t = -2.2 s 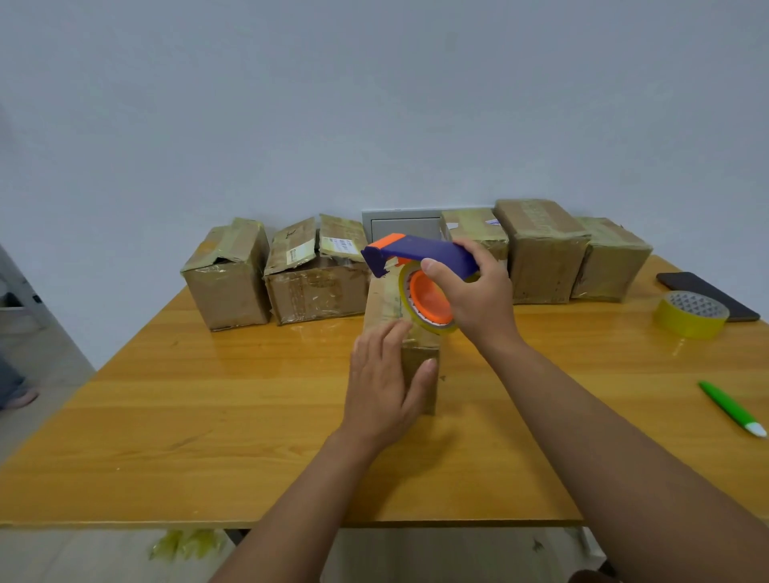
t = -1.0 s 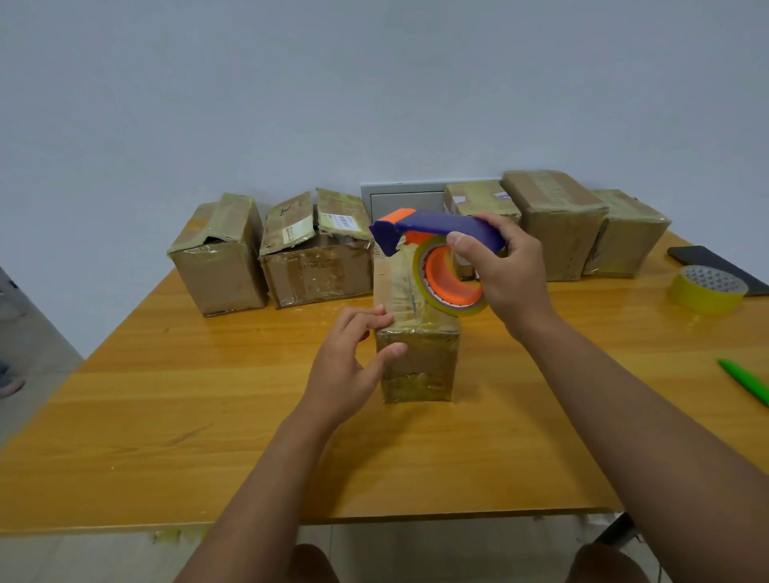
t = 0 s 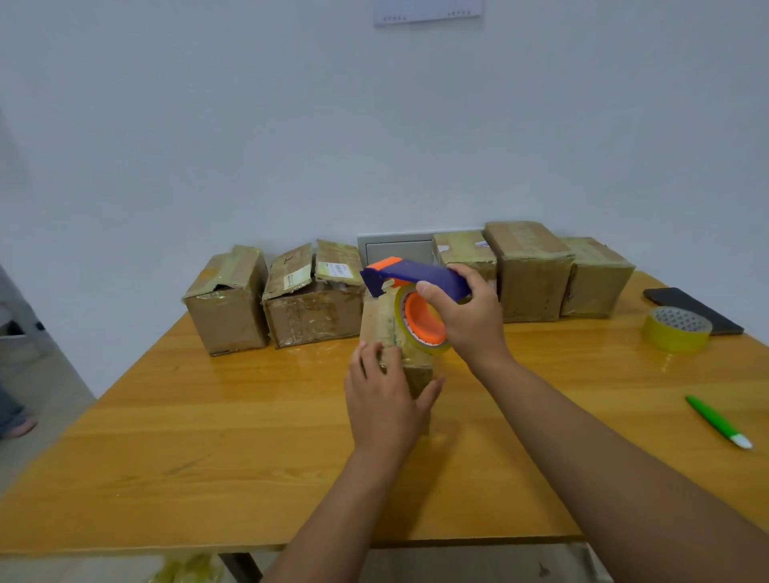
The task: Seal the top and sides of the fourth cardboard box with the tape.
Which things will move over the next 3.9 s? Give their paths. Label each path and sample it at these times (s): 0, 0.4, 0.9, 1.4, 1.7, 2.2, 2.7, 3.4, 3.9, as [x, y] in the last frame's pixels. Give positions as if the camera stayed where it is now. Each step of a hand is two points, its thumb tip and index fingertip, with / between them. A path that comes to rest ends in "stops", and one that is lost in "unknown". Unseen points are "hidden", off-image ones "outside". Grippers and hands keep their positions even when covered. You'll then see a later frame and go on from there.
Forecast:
purple and orange tape dispenser: [416, 297] [453, 283] [528, 260] [513, 286] [518, 312] [496, 332] [473, 360] [501, 337] [512, 329]
narrow cardboard box: [396, 352] [394, 343] [424, 366] [403, 379] [441, 367] [405, 338] stops
left hand: [443, 378]/[394, 360] [421, 371]/[393, 352] [374, 387]/[386, 336] [509, 407]/[456, 365] [470, 413]/[460, 362] [402, 364]/[409, 335] [388, 335]/[408, 354] [343, 336]/[349, 338] [367, 333]/[359, 325]
right hand: [424, 282]/[446, 265] [468, 265]/[485, 254] [551, 241]/[568, 229] [537, 266]/[552, 249] [540, 298]/[551, 273] [519, 322]/[521, 296] [506, 362]/[489, 325] [523, 339]/[509, 294] [530, 321]/[515, 289]

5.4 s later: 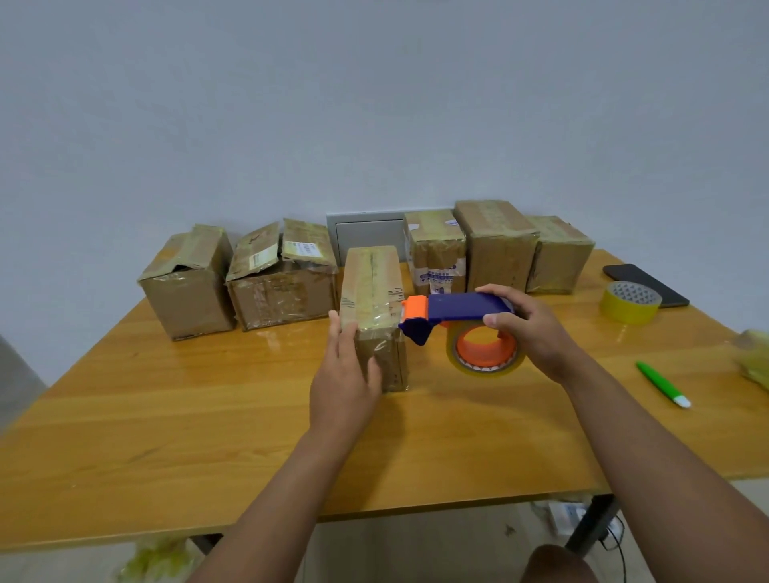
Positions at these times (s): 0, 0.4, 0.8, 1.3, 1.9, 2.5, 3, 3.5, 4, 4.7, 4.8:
purple and orange tape dispenser: [469, 325] [471, 323] [500, 327] [494, 305] [414, 258] [389, 263] stops
left hand: [374, 357]/[355, 318] [393, 357]/[383, 319] [390, 349]/[387, 321] [416, 315]/[392, 326] [407, 335]/[388, 322] [392, 320]/[381, 326] [402, 336]/[380, 330] [367, 332]/[360, 326] [356, 338]/[358, 315] [347, 336]/[351, 320] [348, 338]/[349, 321]
right hand: [483, 317]/[472, 290] [483, 316]/[475, 289] [513, 323]/[499, 295] [496, 290]/[508, 273] [423, 243]/[441, 232] [389, 246]/[411, 229] [392, 248]/[414, 230] [395, 247]/[414, 233] stops

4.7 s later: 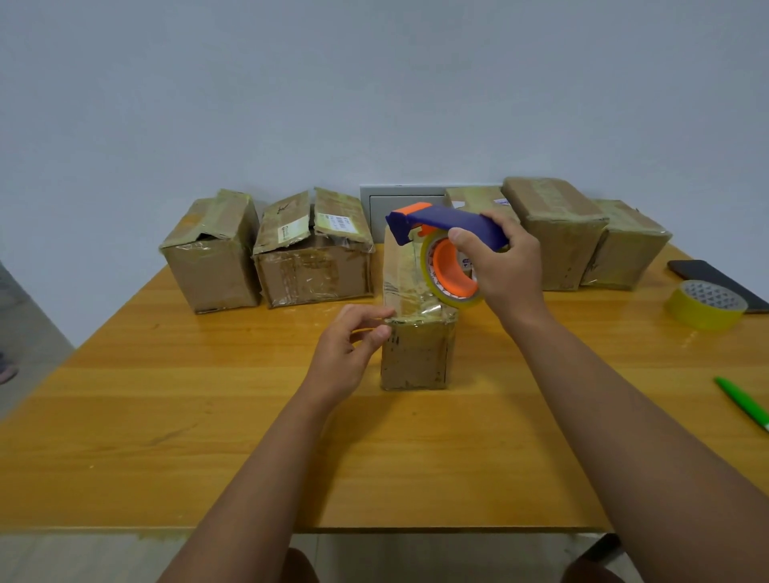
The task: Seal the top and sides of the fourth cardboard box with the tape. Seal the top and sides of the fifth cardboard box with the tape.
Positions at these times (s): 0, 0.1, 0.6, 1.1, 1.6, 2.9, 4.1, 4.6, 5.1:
purple and orange tape dispenser: [446, 246] [446, 246] [448, 246] [447, 246] [444, 246] [508, 250] [535, 313] [522, 318] [513, 318]
narrow cardboard box: [418, 309] [418, 309] [418, 309] [418, 309] [418, 309] [425, 294] [457, 229] [446, 229] [446, 229]
wide cardboard box with white label: [312, 250] [312, 250] [312, 250] [312, 250] [312, 250] [312, 250] [312, 250] [317, 248] [330, 263]
left hand: [390, 327]/[396, 310] [391, 330]/[394, 311] [395, 326]/[394, 308] [390, 336]/[382, 327] [388, 328]/[386, 330] [443, 349]/[438, 307] [460, 289]/[453, 230] [377, 259]/[339, 219] [370, 275]/[349, 245]
right hand: [458, 228]/[479, 209] [458, 229]/[479, 210] [460, 229]/[480, 210] [458, 229]/[480, 210] [455, 229]/[477, 208] [522, 252]/[552, 235] [542, 313]/[576, 302] [528, 316]/[559, 302] [523, 314]/[551, 302]

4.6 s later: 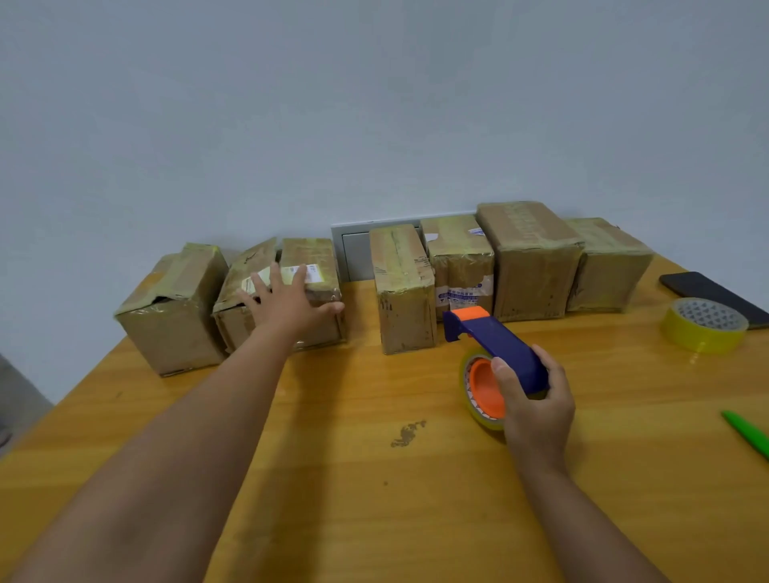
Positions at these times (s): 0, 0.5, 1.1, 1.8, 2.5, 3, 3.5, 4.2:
purple and orange tape dispenser: [495, 363] [486, 364] [466, 361] [420, 398] [407, 413] [400, 393] [386, 406] [395, 393]
wide cardboard box with white label: [281, 298] [294, 314] [307, 388] [353, 476] stops
left hand: [344, 304]/[303, 266] [335, 324]/[313, 293] [360, 402]/[327, 366] [368, 496]/[368, 423] [255, 377]/[305, 390] [253, 369]/[292, 381] [285, 406]/[297, 404] [246, 412]/[263, 418]
right hand: [500, 363]/[535, 341] [494, 361]/[527, 343] [479, 356]/[507, 330] [446, 385]/[473, 322] [453, 405]/[440, 332] [434, 387]/[421, 310] [410, 404]/[394, 315] [406, 381]/[389, 308]

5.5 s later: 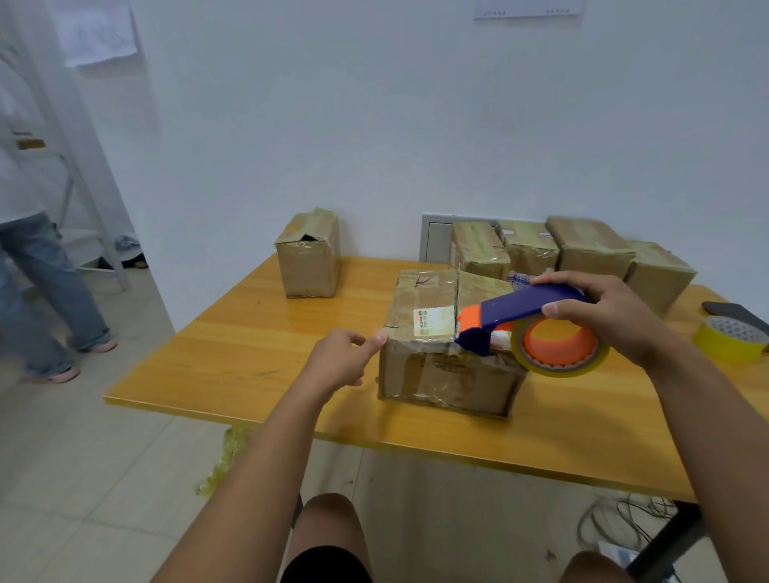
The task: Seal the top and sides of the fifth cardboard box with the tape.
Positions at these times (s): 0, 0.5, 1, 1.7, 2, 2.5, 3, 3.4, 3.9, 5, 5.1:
purple and orange tape dispenser: [538, 325] [536, 323] [540, 322] [538, 323] [537, 323] [525, 309] [489, 279] [498, 282] [508, 272] [489, 252] [487, 251]
wide cardboard box with white label: [452, 344] [452, 344] [452, 344] [454, 341] [455, 340] [455, 341] [456, 342] [460, 340] [460, 340] [473, 338] [473, 338]
left hand: [382, 330]/[367, 338] [411, 367]/[398, 326] [439, 368]/[440, 336] [443, 371]/[449, 335] [448, 360]/[449, 336] [448, 347]/[441, 331] [461, 326]/[430, 344] [457, 309]/[437, 335] [462, 329]/[413, 298] [480, 359]/[452, 309] [493, 367]/[457, 308]
right hand: [546, 307]/[529, 279] [538, 307]/[523, 280] [545, 306]/[531, 278] [541, 302]/[528, 277] [540, 303]/[527, 278] [531, 288]/[520, 265] [506, 254]/[499, 238] [515, 258]/[506, 240] [529, 248]/[521, 229] [512, 223]/[510, 214] [510, 224]/[509, 213]

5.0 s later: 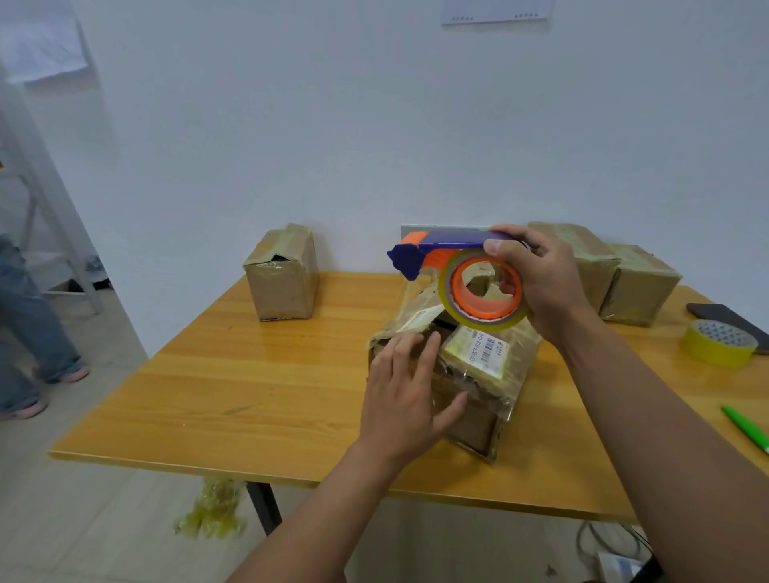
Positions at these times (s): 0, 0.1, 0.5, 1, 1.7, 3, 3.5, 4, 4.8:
purple and orange tape dispenser: [466, 273] [464, 272] [457, 277] [420, 233] [434, 238] [339, 193] [404, 225] [480, 257] [483, 304]
wide cardboard box with white label: [454, 365] [454, 366] [452, 366] [446, 366] [444, 363] [417, 371] stops
left hand: [464, 388]/[431, 334] [478, 397]/[436, 332] [475, 415]/[450, 361] [459, 404]/[446, 368] [454, 411]/[423, 345] [261, 295]/[297, 317] [306, 302]/[309, 303] [336, 283]/[327, 291] [346, 323]/[342, 335]
right hand: [489, 243]/[487, 231] [487, 243]/[486, 230] [472, 246]/[473, 233] [436, 196]/[443, 201] [448, 201]/[454, 197] [349, 154]/[353, 148] [415, 196]/[414, 183] [491, 232]/[482, 219] [485, 286]/[471, 267]

